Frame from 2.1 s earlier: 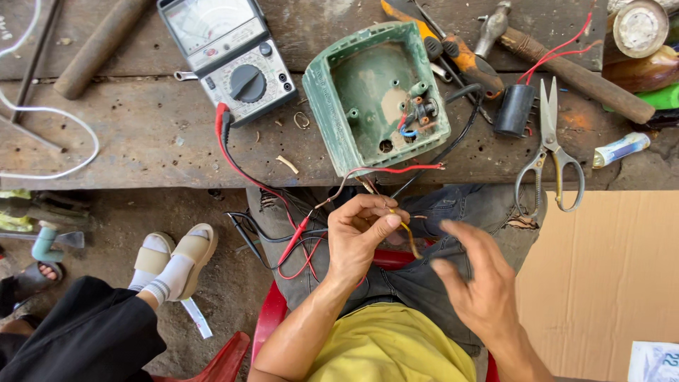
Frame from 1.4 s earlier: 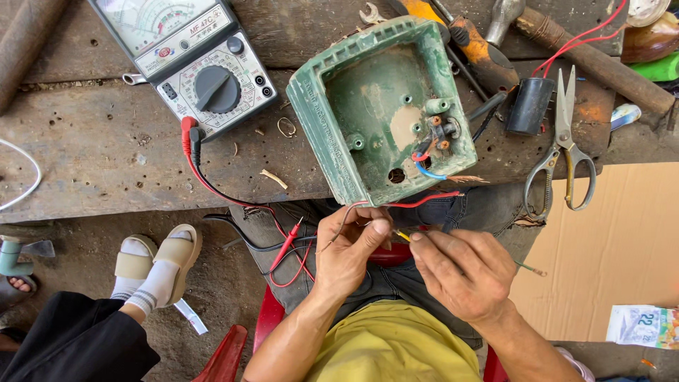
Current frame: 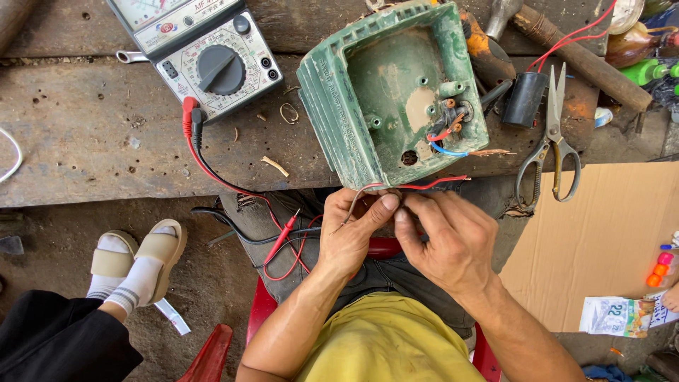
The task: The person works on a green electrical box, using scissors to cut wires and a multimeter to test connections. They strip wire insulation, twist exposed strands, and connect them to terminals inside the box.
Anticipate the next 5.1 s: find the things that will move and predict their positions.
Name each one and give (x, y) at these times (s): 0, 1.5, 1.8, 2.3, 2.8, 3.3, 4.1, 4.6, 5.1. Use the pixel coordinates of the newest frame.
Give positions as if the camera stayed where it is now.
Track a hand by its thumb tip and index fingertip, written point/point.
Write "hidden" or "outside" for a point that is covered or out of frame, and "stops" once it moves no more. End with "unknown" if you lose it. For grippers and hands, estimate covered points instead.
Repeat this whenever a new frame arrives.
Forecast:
yellow and green wire: (401, 207) (418, 241) (418, 239) (400, 236) (404, 250) (404, 224) (436, 219) (392, 227) (391, 247)
left hand: (399, 196)/(394, 195) (437, 260)/(445, 255) (434, 255)/(439, 254) (410, 247)/(423, 253) (401, 225)/(411, 234) (401, 232)/(400, 210) (403, 207)/(414, 209) (392, 228)/(413, 235) (400, 263)/(419, 270)
right hand: (395, 207)/(403, 202) (439, 291)/(435, 276) (442, 299)/(433, 300) (430, 299)/(431, 309) (425, 302)/(424, 308) (417, 238)/(411, 234) (454, 228)/(447, 212) (405, 277)/(420, 284) (409, 281)/(412, 287)

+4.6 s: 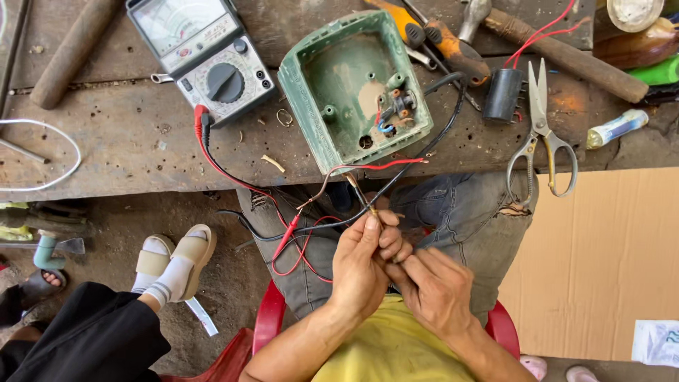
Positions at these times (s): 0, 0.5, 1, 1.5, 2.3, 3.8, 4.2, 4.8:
yellow and green wire: (376, 216) (371, 232) (372, 219) (383, 225) (378, 200) (360, 219) (358, 208) (375, 218)
left hand: (374, 216)/(394, 223) (373, 243)/(396, 253) (371, 220)/(380, 241) (377, 213)/(386, 213) (373, 187)/(376, 191) (356, 205)/(367, 229) (354, 197)/(366, 222) (370, 194)/(381, 195)
right hand: (388, 263)/(405, 272) (389, 265)/(395, 273) (392, 264)/(405, 283) (395, 252)/(396, 259) (380, 201)/(381, 206) (376, 275)/(402, 293) (380, 281)/(403, 298) (372, 230)/(379, 212)

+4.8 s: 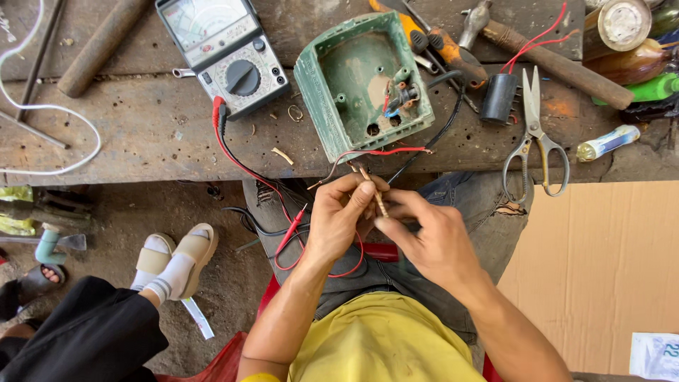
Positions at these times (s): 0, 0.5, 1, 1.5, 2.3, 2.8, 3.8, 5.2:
yellow and green wire: (381, 206) (377, 195) (412, 204) (421, 193) (364, 183) (367, 156) (403, 74) (410, 64)
left hand: (376, 183)/(387, 186) (375, 180)/(377, 194) (363, 179)/(371, 193) (359, 203)/(349, 183) (368, 168)/(370, 142) (358, 128)/(352, 117) outside unknown
right hand: (378, 215)/(384, 200) (385, 206)/(382, 209) (419, 218)/(399, 207) (419, 194)/(409, 191) (377, 184)/(372, 178) (364, 167)/(364, 169) (339, 176)/(350, 164) (374, 183)/(367, 169)

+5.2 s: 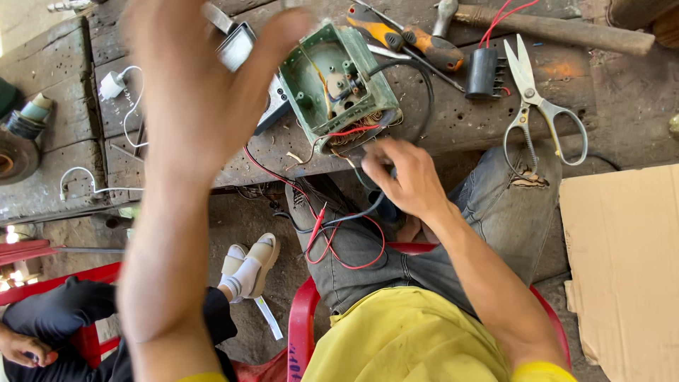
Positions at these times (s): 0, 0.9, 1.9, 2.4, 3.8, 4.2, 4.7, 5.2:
green wire with tan sleeve: (359, 175) (354, 195) (332, 152) (341, 141) hidden hidden hidden hidden
right hand: (363, 164)/(361, 155) (411, 207)/(415, 208) (335, 166)/(334, 163) (345, 144)/(342, 140) (376, 191)/(396, 202) (374, 180)/(389, 174) (365, 164)/(375, 162) (350, 153)/(358, 155)

